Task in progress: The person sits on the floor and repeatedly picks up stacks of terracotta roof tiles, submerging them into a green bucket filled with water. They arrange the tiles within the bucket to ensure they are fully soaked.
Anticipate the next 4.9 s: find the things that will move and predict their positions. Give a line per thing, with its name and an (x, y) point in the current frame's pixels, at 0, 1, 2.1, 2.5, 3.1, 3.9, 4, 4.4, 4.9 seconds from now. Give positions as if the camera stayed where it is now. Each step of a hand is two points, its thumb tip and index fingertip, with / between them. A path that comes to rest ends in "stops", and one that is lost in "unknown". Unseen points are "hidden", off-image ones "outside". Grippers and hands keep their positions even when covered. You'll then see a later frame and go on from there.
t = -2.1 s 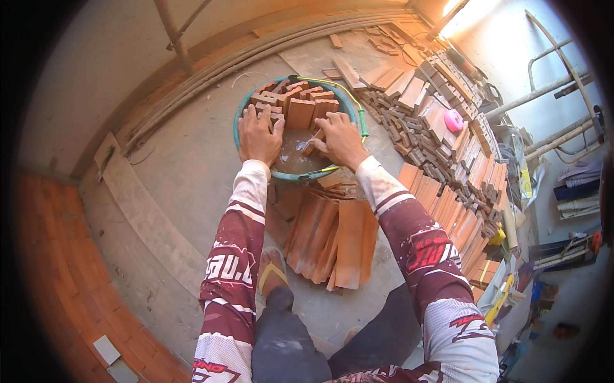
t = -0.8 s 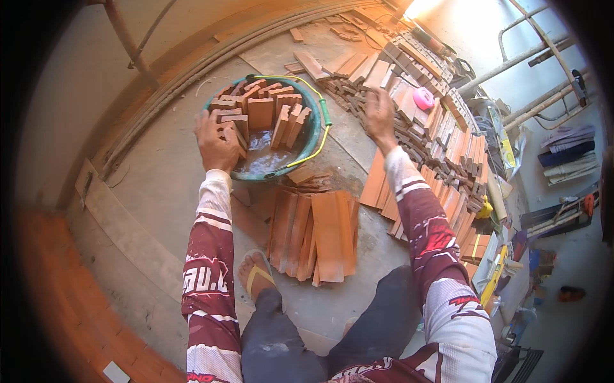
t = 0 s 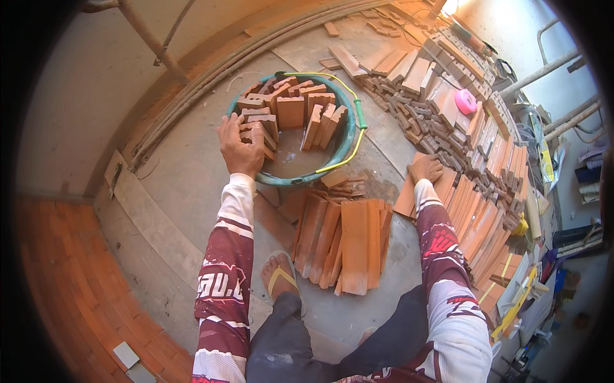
small stack of terracotta tiles: (410, 193) (405, 174) (270, 116) (265, 126) (270, 123) (285, 138) hidden hidden hidden
left hand: (257, 126)/(243, 116) (252, 131)/(249, 114) (268, 126)/(260, 118) (256, 123)/(253, 116) (258, 124)/(252, 114) (274, 131)/(269, 109) (275, 139)/(270, 116) (274, 147)/(273, 120) (269, 138)/(269, 116)
right hand: (411, 167)/(436, 157) (423, 140)/(443, 126) (286, 106)/(315, 91) (270, 111)/(282, 80) (278, 124)/(288, 92) (285, 127)/(294, 97) (280, 137)/(288, 105) (281, 135)/(287, 104) (273, 159)/(279, 119)

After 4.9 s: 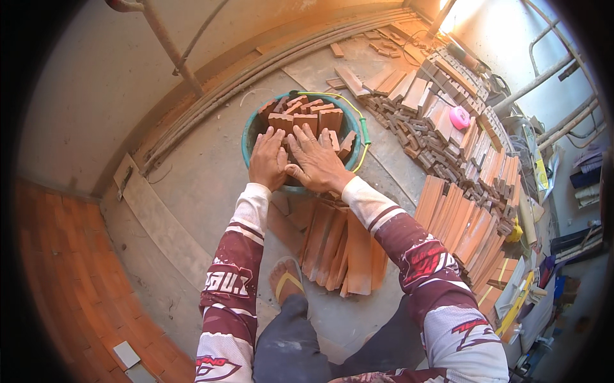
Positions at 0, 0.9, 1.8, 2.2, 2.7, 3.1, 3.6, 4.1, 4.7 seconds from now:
terracotta tile: hidden hidden hidden (432, 194) (432, 194) (432, 194) (428, 206) (420, 193) (355, 130)
terracotta tile: hidden hidden hidden hidden hidden (435, 211) (427, 210) (422, 198) (375, 143)
left hand: (283, 150)/(283, 130) (285, 132)/(284, 115) (290, 120)/(281, 109) (280, 149)/(261, 138) (299, 160)/(285, 141) (293, 158)/(282, 139) (291, 159)/(280, 139) (293, 160)/(280, 141) (309, 168)/(294, 138)
right hand: (286, 169)/(292, 134) (314, 144)/(333, 111) (294, 144)/(300, 111) (377, 165)/(384, 144) (411, 202)/(417, 189) (444, 196)/(452, 188) (420, 188)/(438, 175) (408, 183)/(436, 160) (371, 132)/(411, 93)

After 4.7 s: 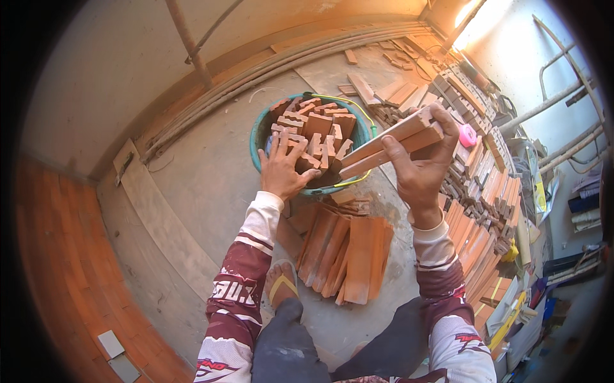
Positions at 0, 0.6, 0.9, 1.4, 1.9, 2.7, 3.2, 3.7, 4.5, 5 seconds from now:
terracotta tile: (386, 139) (341, 99) (335, 91) (335, 106) (342, 127) (342, 127) (342, 127) (342, 127) hidden hidden
terracotta tile: (392, 153) (354, 113) (345, 101) (341, 112) (384, 100) (421, 177) (419, 204) (417, 170) (308, 150) (329, 157)
left hand: (316, 172)/(305, 140) (308, 172)/(301, 139) (297, 170)/(287, 140) unknown
right hand: (388, 143)/(431, 108) (360, 91)/(400, 57) (351, 72)/(384, 55) (343, 85)/(372, 71) (395, 78)/(436, 60) (439, 161)/(474, 150) (419, 184)/(432, 167) (433, 160)/(466, 141) (312, 158)/(309, 132) (347, 142)/(355, 124)

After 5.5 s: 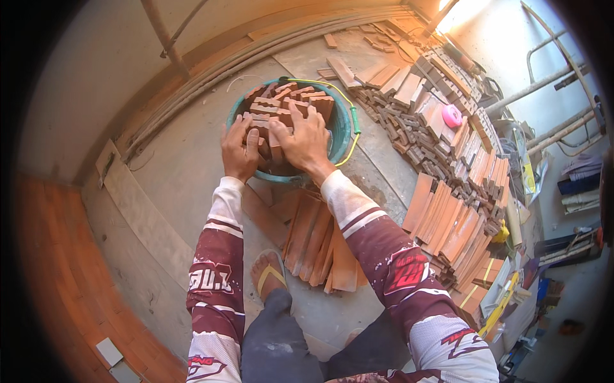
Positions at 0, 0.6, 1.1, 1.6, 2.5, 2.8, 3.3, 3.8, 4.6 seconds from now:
left hand: (257, 132)/(254, 119) (264, 127)/(254, 111) (247, 117)/(253, 110) (239, 129)/(239, 115) (272, 119)/(259, 102) (274, 121)/(258, 104) (277, 119)/(260, 99) (268, 110)/(252, 93) (270, 115)/(260, 92)
right hand: (280, 121)/(300, 102) (277, 134)/(291, 106) (261, 143)/(265, 108) (255, 141)/(267, 106) (287, 131)/(314, 105) (285, 121)/(311, 100) (307, 107)/(327, 89) (270, 145)/(276, 108) (406, 173)/(421, 161)

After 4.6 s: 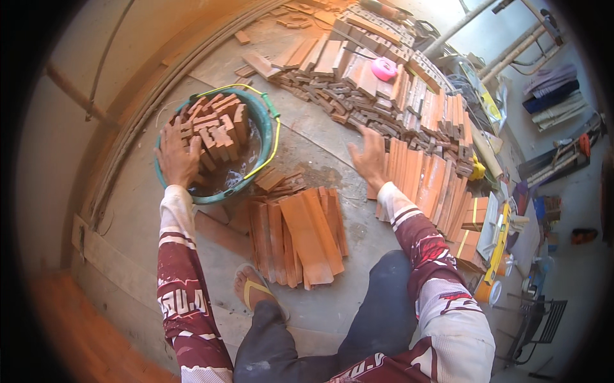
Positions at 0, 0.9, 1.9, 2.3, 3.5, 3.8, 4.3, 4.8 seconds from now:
terracotta tile: (378, 177) (359, 139) (218, 173) (217, 181) stops
left hand: (194, 139)/(179, 120) (196, 139)/(179, 123) (201, 135)/(184, 121) (211, 140)/(190, 124) (207, 151)/(181, 127) (207, 155)/(180, 128) (203, 149)/(180, 126) (202, 149)/(178, 127)
right hand: (350, 143)/(362, 127) (353, 126)/(388, 96) (220, 172)/(220, 159) (220, 178)/(226, 174) (379, 159)/(395, 144) (380, 164)/(396, 150) (421, 156)/(432, 146) (427, 173)/(434, 167)

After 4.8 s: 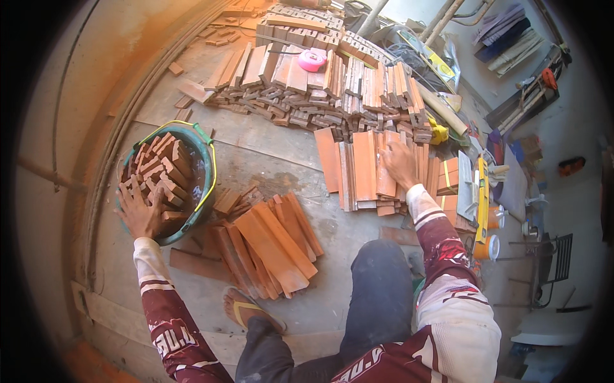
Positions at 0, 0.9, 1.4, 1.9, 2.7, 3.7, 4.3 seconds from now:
terracotta tile: (327, 160) (322, 161) (256, 134) (168, 189) (173, 196) hidden (154, 203)
left hand: (157, 190)/(131, 176) (166, 185)/(134, 173) (167, 185)/(135, 174) (171, 182)/(138, 174) (158, 183)/(135, 177) (160, 179)/(141, 173) (136, 186)/(135, 183)
right hand: (383, 150)/(389, 143) (317, 153)/(323, 125) (280, 134)/(312, 80) (190, 193)/(188, 152) (164, 179)/(160, 144) (163, 191)/(157, 156) (163, 179)/(156, 150)

